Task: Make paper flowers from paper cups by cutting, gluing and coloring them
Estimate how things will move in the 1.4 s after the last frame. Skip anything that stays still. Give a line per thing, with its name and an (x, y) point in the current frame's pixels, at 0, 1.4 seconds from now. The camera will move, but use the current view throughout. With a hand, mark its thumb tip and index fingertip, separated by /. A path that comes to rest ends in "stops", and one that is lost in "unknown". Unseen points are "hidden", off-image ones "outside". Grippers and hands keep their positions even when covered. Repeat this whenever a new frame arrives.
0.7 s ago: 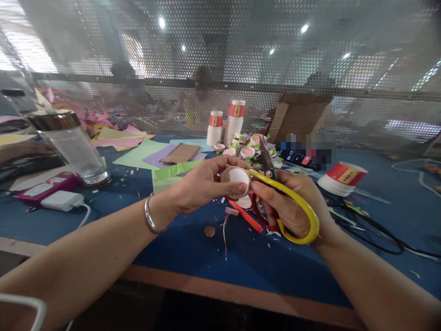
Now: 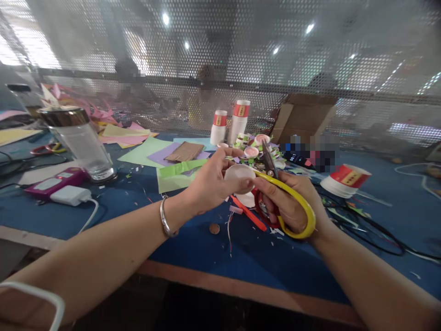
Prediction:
white paper cup base: (240, 177) (243, 186)
left hand: (262, 183)/(244, 158) (259, 178)/(257, 169)
right hand: (249, 184)/(266, 200) (257, 183)/(266, 186)

